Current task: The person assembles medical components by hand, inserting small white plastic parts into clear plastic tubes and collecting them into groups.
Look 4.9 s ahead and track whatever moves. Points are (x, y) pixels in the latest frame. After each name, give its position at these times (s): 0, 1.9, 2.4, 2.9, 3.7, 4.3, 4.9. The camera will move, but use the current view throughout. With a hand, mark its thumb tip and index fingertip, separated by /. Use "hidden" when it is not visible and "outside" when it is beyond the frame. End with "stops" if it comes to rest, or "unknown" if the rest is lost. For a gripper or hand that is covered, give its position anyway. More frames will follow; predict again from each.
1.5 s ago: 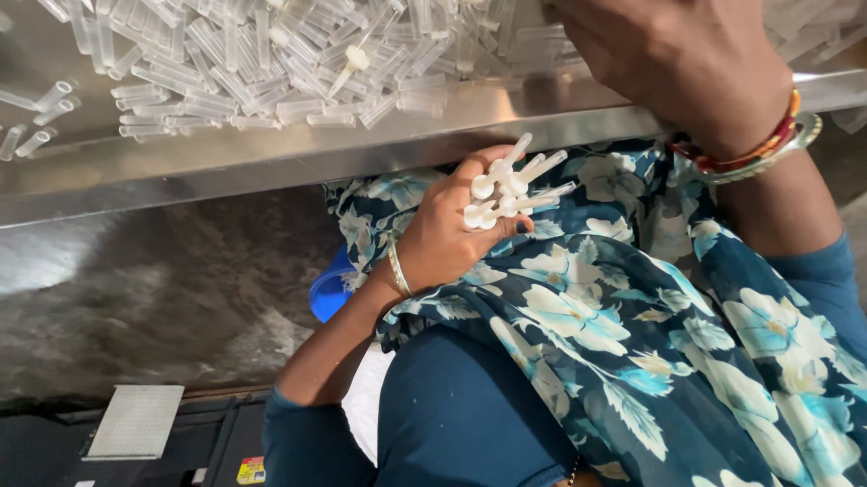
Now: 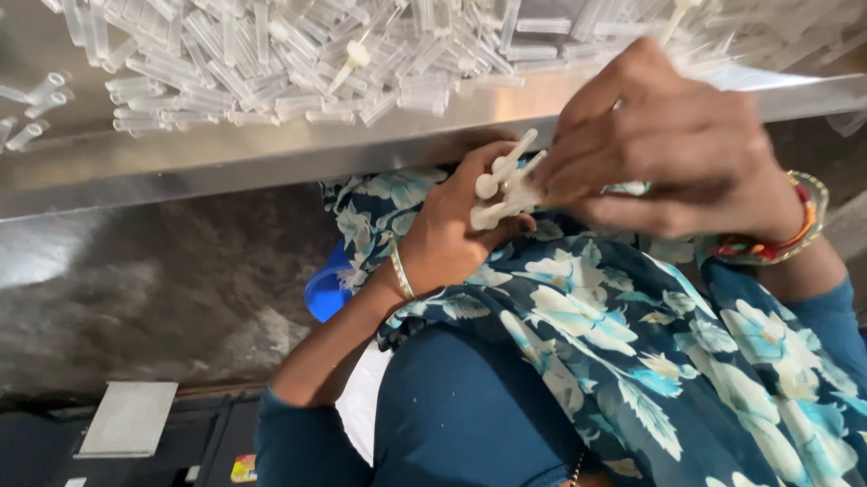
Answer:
right hand: (577, 207)/(562, 186) (556, 18)/outside (586, 16)/outside outside outside outside outside

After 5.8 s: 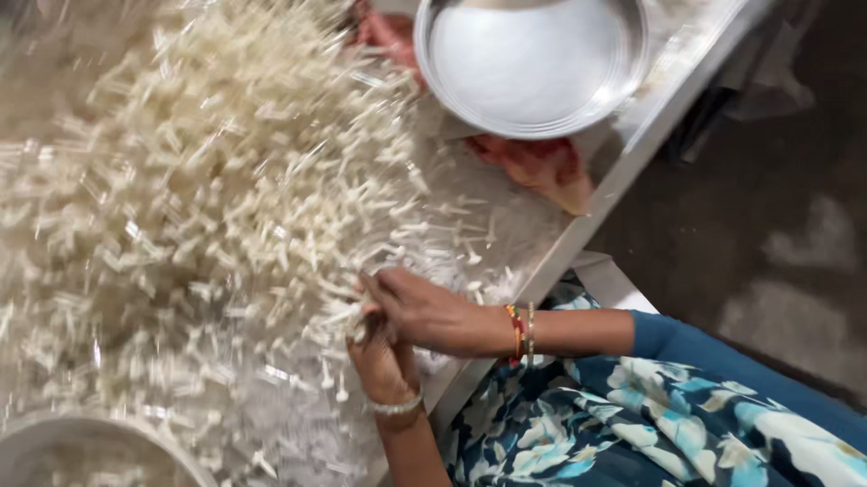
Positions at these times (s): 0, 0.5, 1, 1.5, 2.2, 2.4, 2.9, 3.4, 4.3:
bunch of white plastic parts: (355, 325) (328, 334) (327, 350) (357, 359) (387, 372) (392, 374) (393, 376) (398, 375) (402, 368)
left hand: (384, 309)/(382, 298) (348, 326)/(340, 300) (352, 339)/(339, 315) (376, 360)/(363, 330) (425, 374)/(397, 333) (432, 380)/(403, 333) (432, 378)/(401, 335) (436, 378)/(407, 334) (433, 379)/(408, 330)
right hand: (390, 321)/(357, 276) (394, 336)/(363, 315) (396, 357)/(363, 338) (403, 363)/(379, 340) (425, 365)/(416, 354) (432, 365)/(420, 354) (431, 359)/(421, 352) (439, 352)/(413, 345) (443, 351)/(424, 345)

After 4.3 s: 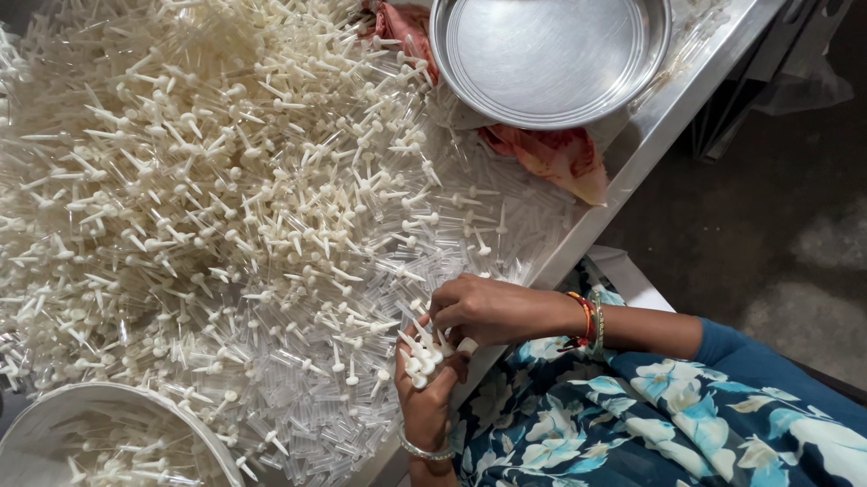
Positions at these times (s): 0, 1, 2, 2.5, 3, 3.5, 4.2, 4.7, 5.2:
left hand: (453, 366)/(427, 316) (454, 357)/(424, 320) (453, 359)/(422, 324) (460, 363)/(424, 326) (456, 362)/(428, 327) (457, 362)/(425, 328) (471, 345)/(428, 328) (471, 343)/(431, 327) (465, 338)/(424, 323)
right hand: (463, 339)/(444, 333) (455, 343)/(436, 335) (455, 348)/(444, 342) (464, 345)/(452, 343) (464, 350)/(446, 344) (468, 351)/(451, 342) (516, 191)/(500, 166) (548, 199)/(538, 180) (577, 207)/(567, 193)

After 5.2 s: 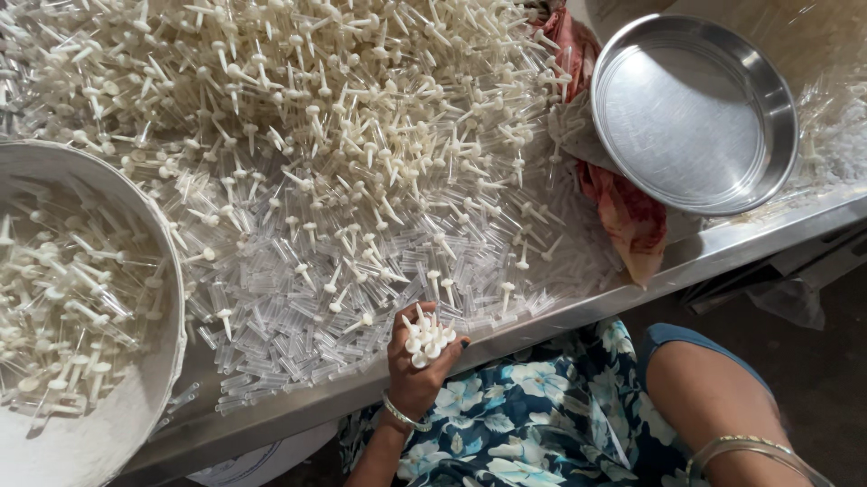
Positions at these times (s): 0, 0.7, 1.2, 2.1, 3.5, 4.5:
bunch of white plastic parts: (428, 338) (427, 336) (430, 332) (435, 340) (444, 367) (443, 363)
left hand: (461, 344)/(435, 309) (463, 341)/(436, 307) (466, 339)/(439, 303) (469, 345)/(441, 308) (476, 378)/(452, 336) (476, 371)/(450, 330)
right hand: (630, 296)/(623, 282) (638, 315)/(629, 304) (643, 322)/(633, 313) (615, 330)/(612, 316) (464, 279)/(451, 258) (471, 292)/(454, 281)

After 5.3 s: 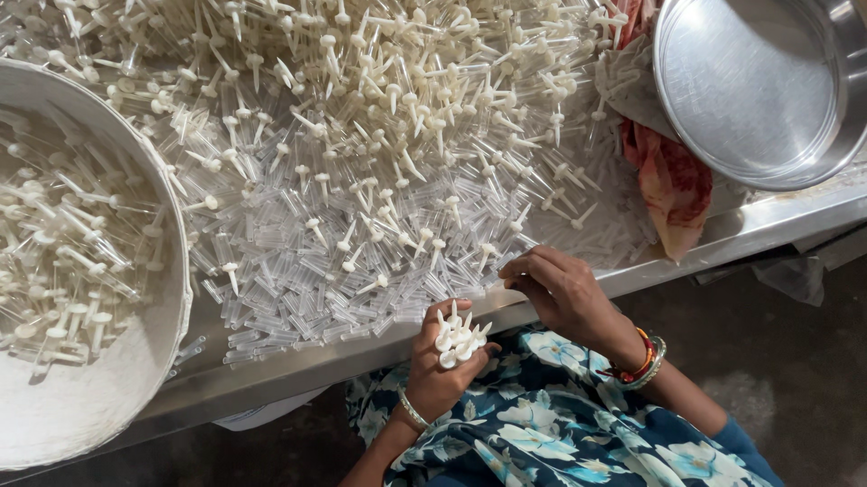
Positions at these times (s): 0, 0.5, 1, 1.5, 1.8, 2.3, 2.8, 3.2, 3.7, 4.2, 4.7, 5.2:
bunch of white plastic parts: (459, 338) (457, 338) (458, 338) (459, 337) (472, 343) (471, 346) (484, 353) stops
clear plastic tube: hidden hidden hidden hidden hidden hidden hidden hidden (510, 334) (509, 346) stops
left hand: (486, 352)/(468, 305) (487, 351)/(466, 305) (490, 351)/(469, 305) (488, 350)/(467, 303) (498, 356)/(480, 310) (500, 364)/(484, 330) (497, 372)/(489, 321) (502, 365)/(488, 321) (496, 370)/(486, 317) (502, 368)/(486, 321) (491, 376)/(485, 317) (498, 371)/(477, 309)
right hand: (515, 282)/(509, 273) (517, 293)/(503, 276) (521, 300)/(510, 283) (523, 297)/(537, 300) (529, 302)/(531, 288) (535, 331)/(532, 315) (530, 354)/(520, 336) (522, 258)/(525, 255) (524, 339)/(527, 317) (514, 264)/(508, 260) (521, 330)/(519, 314) (495, 291)/(493, 274)

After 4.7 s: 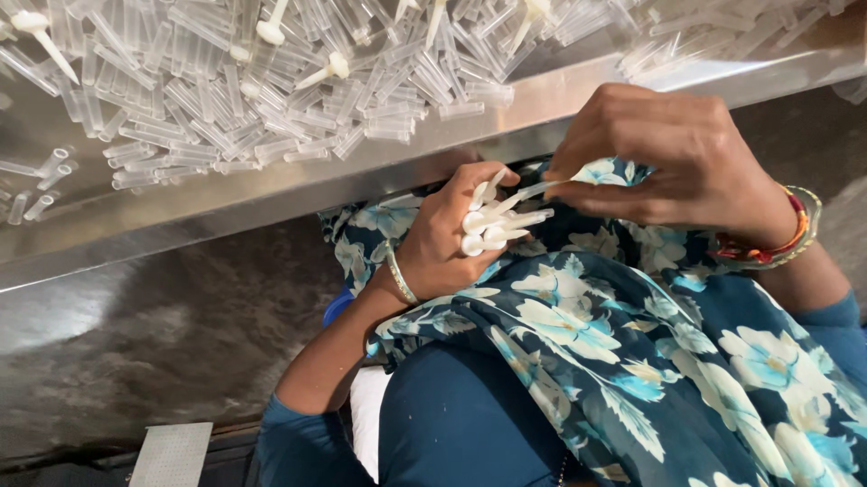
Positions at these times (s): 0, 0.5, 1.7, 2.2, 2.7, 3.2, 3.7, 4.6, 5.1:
bunch of white plastic parts: (493, 218) (491, 215) (491, 216) (503, 225) (497, 221) (505, 223) (484, 217) (484, 217) (473, 212)
clear plastic tube: (538, 189) (513, 194) (512, 197) hidden hidden hidden hidden hidden hidden
left hand: (504, 243)/(507, 168) (514, 238)/(497, 155) (511, 239)/(490, 148) (495, 251)/(496, 146) (492, 248)/(477, 129) (485, 253)/(482, 134) (498, 243)/(467, 135) (499, 240)/(468, 139) (505, 238)/(466, 136)
right hand: (565, 197)/(569, 174) (531, 132)/(535, 104) (528, 84)/(531, 75) (544, 201)/(530, 181) (530, 67)/(526, 50) (536, 211)/(528, 195) (491, 80)/(504, 73) (512, 161)/(523, 146) (541, 98)/(519, 71)

